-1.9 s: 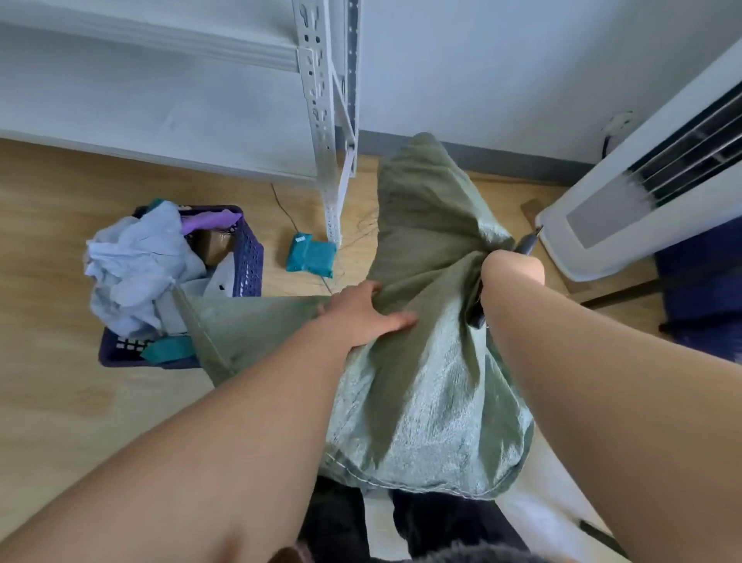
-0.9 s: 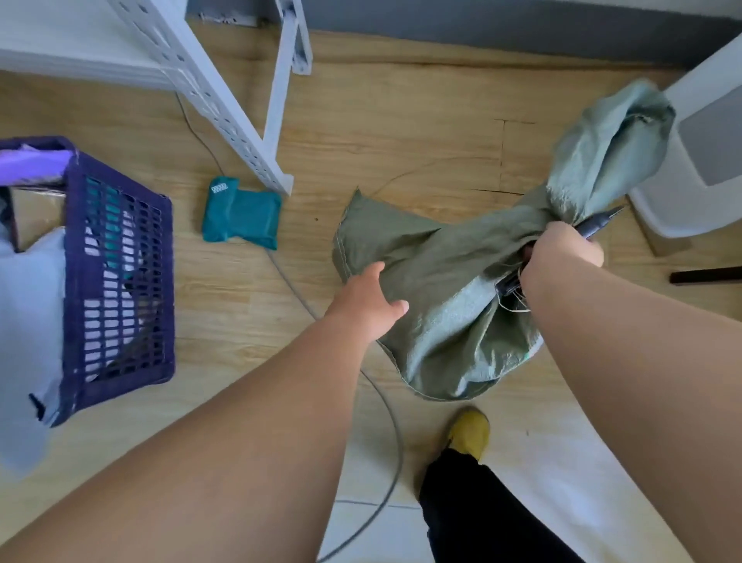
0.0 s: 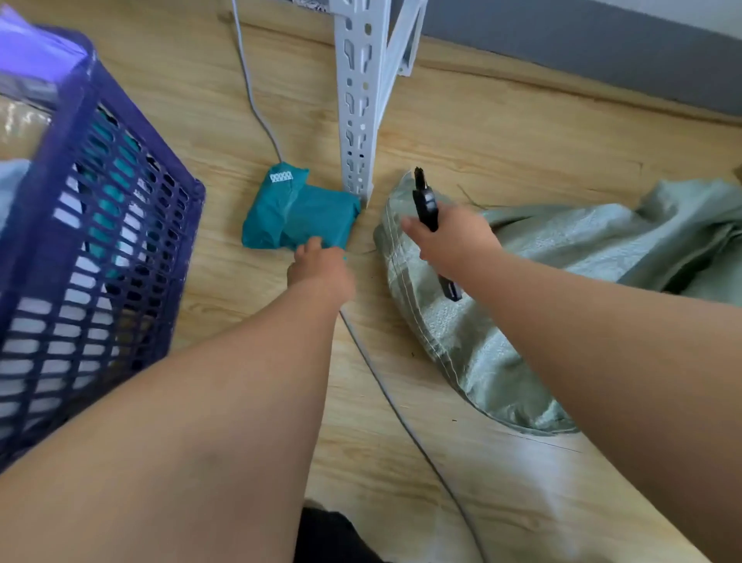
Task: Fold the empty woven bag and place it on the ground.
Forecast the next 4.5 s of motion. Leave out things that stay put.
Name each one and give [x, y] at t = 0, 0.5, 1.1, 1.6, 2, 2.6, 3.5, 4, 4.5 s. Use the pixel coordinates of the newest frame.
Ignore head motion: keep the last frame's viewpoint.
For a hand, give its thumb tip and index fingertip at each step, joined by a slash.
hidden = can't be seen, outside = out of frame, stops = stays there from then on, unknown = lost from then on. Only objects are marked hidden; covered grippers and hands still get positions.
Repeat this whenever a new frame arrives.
teal plastic parcel: [299, 214] [306, 206] [354, 239] [368, 236] [338, 233] outside hidden hidden outside
black utility knife: [434, 230] [397, 250] [390, 258] [405, 283] [411, 269] [34, 137] outside outside outside
left hand: [345, 271]/[338, 249] [318, 231]/[309, 204] [340, 235]/[320, 246] [370, 232]/[368, 244] [320, 237]/[298, 235] outside unknown
right hand: [401, 218]/[418, 238] [384, 258]/[396, 267] [364, 259]/[368, 253] [379, 268]/[378, 267] [383, 254]/[381, 249] outside outside outside outside

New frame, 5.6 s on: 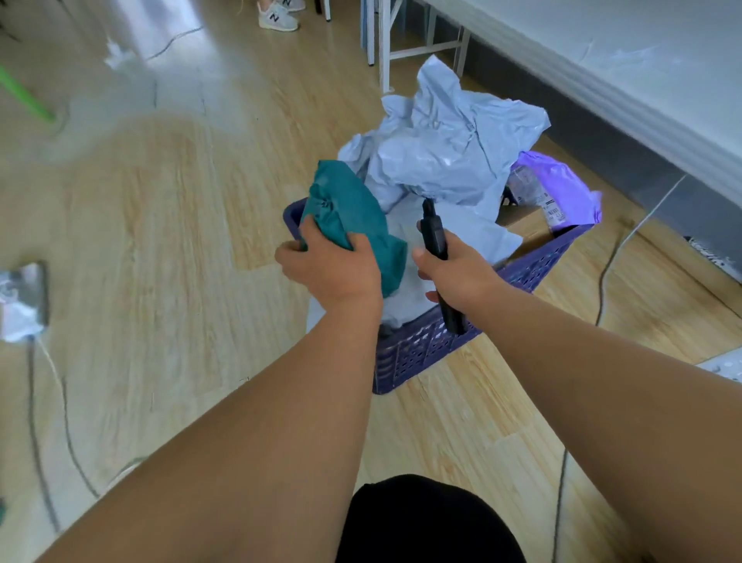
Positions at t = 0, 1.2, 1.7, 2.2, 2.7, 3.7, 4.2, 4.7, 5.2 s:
teal plastic parcel: [354, 221] [391, 236] stops
black utility knife: [442, 265] [643, 351] outside outside outside hidden outside outside outside
left hand: [348, 232]/[311, 217] [622, 290]/[625, 249] outside outside outside outside outside outside/[703, 511] outside
right hand: [415, 245]/[415, 236] [625, 317]/[619, 311] outside outside outside unknown

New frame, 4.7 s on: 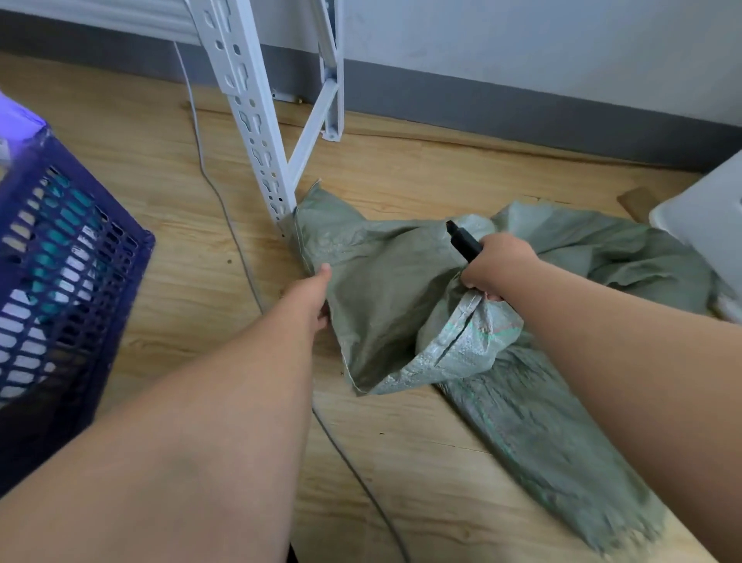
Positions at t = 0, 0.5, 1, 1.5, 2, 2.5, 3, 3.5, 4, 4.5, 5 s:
green woven bag: [470, 319] [476, 345] [477, 344] [477, 327] [568, 274] [703, 156] hidden hidden hidden hidden hidden
black utility knife: [471, 248] [457, 275] [451, 275] [449, 258] [497, 265] outside hidden hidden hidden hidden hidden
left hand: [333, 266]/[328, 286] [395, 316]/[425, 311] [387, 275]/[362, 240] [425, 175]/[388, 170] [397, 198]/[399, 188] [396, 8]/[406, 36] unknown
right hand: [475, 274]/[477, 265] [416, 271]/[428, 274] [414, 264]/[423, 267] [413, 250]/[431, 251] [452, 261]/[463, 259] [713, 168]/[741, 144] unknown

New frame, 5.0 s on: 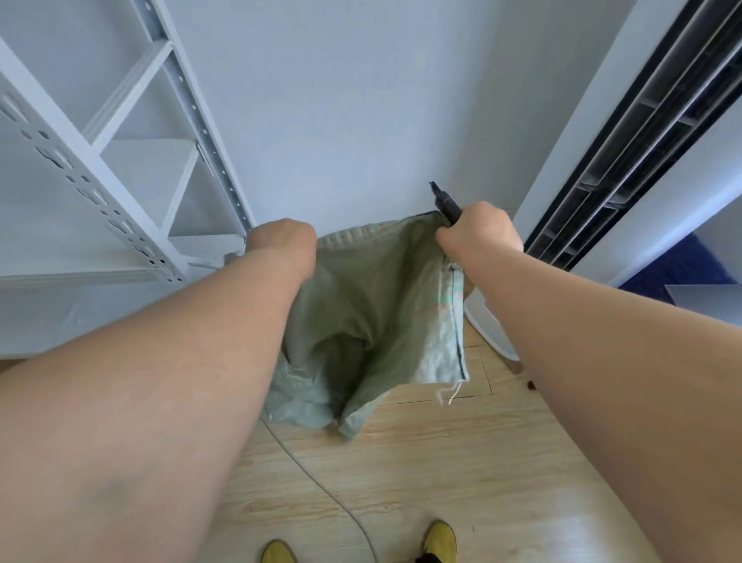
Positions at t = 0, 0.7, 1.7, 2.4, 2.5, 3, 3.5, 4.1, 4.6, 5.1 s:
green woven bag: [365, 319] [338, 347] [303, 323] [298, 336] [302, 333] [318, 322] [383, 287] [423, 352] [396, 386] [427, 398]
black utility knife: [450, 209] [403, 250] [380, 219] [351, 229] [356, 223] [353, 206] [446, 198] [471, 271] [460, 318] [530, 387]
left hand: [300, 254]/[297, 252] [387, 260]/[384, 235] [234, 310]/[223, 296] [292, 234]/[301, 226] [298, 225]/[309, 225] [307, 205]/[311, 203] [346, 289]/[351, 288] [384, 348]/[375, 329] [328, 315]/[331, 322] [430, 373]/[431, 344]
right hand: [450, 233]/[458, 237] [360, 232]/[376, 246] [345, 212]/[359, 217] [315, 224]/[324, 228] [320, 218]/[330, 223] [335, 212]/[327, 194] [415, 183]/[426, 181] [457, 263]/[460, 266] [452, 308]/[451, 303] [521, 378]/[528, 377]

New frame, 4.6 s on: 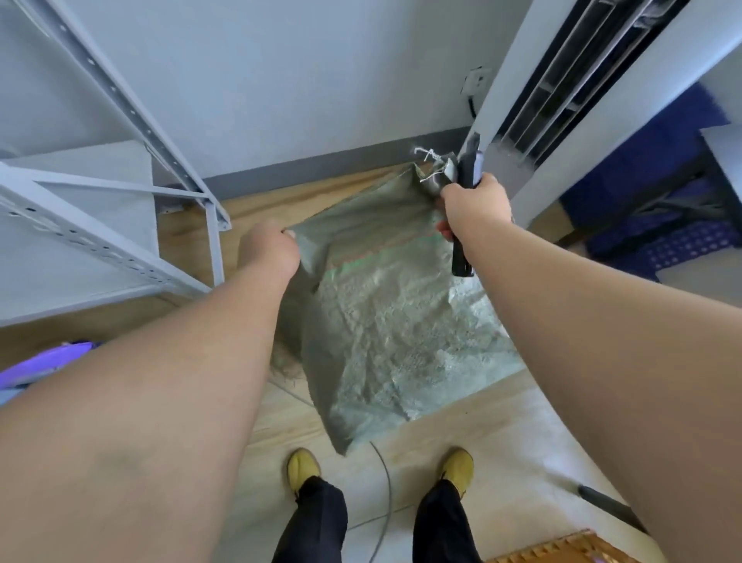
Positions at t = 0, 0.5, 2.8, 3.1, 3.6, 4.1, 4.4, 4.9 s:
green woven bag: [388, 308] [420, 310] [363, 326] [362, 327] [391, 326] [414, 343] [411, 344] [410, 349]
black utility knife: [466, 205] [536, 278] [345, 361] [354, 363] [382, 364] [418, 387] [417, 379] [419, 366]
left hand: [281, 230]/[288, 240] [421, 281]/[418, 248] [294, 347]/[295, 354] [294, 331]/[291, 336] [360, 333]/[367, 319] [377, 386]/[388, 368] [370, 353]/[376, 337] [358, 344]/[347, 326]
right hand: [454, 193]/[453, 187] [526, 270]/[532, 267] [356, 368]/[341, 351] [362, 371]/[351, 352] [375, 358]/[384, 347] [415, 377]/[421, 374] [410, 369]/[415, 370] [413, 371]/[416, 365]

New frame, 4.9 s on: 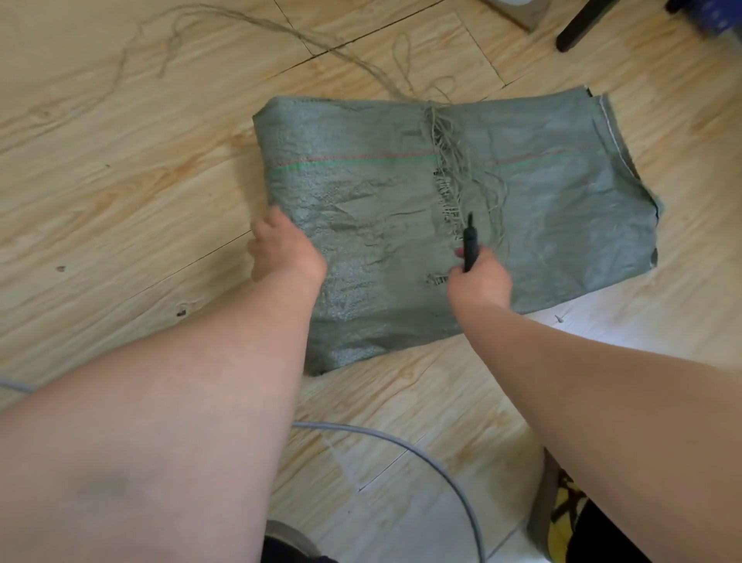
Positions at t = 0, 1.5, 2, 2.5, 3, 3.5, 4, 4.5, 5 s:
green woven bag: [441, 221] [405, 192] [418, 193] [437, 202] [416, 184] [427, 215] [433, 230] [195, 186] [42, 245]
black utility knife: [470, 253] [439, 253] [436, 269] [408, 289] [415, 255] [508, 225] [454, 324] [301, 285] [184, 321]
left hand: [313, 250]/[273, 214] [414, 249]/[409, 212] [316, 255]/[271, 219] [357, 269]/[342, 243] [396, 249]/[391, 147] [357, 266]/[344, 204] [377, 293]/[360, 242] [166, 283]/[146, 277] [60, 341]/[28, 341]
right hand: [461, 269]/[461, 255] [420, 229]/[425, 217] [417, 263]/[413, 252] [381, 274]/[389, 255] [397, 226]/[391, 216] [498, 216]/[506, 213] [428, 296]/[437, 301] [251, 274]/[247, 256] [110, 330]/[113, 308]

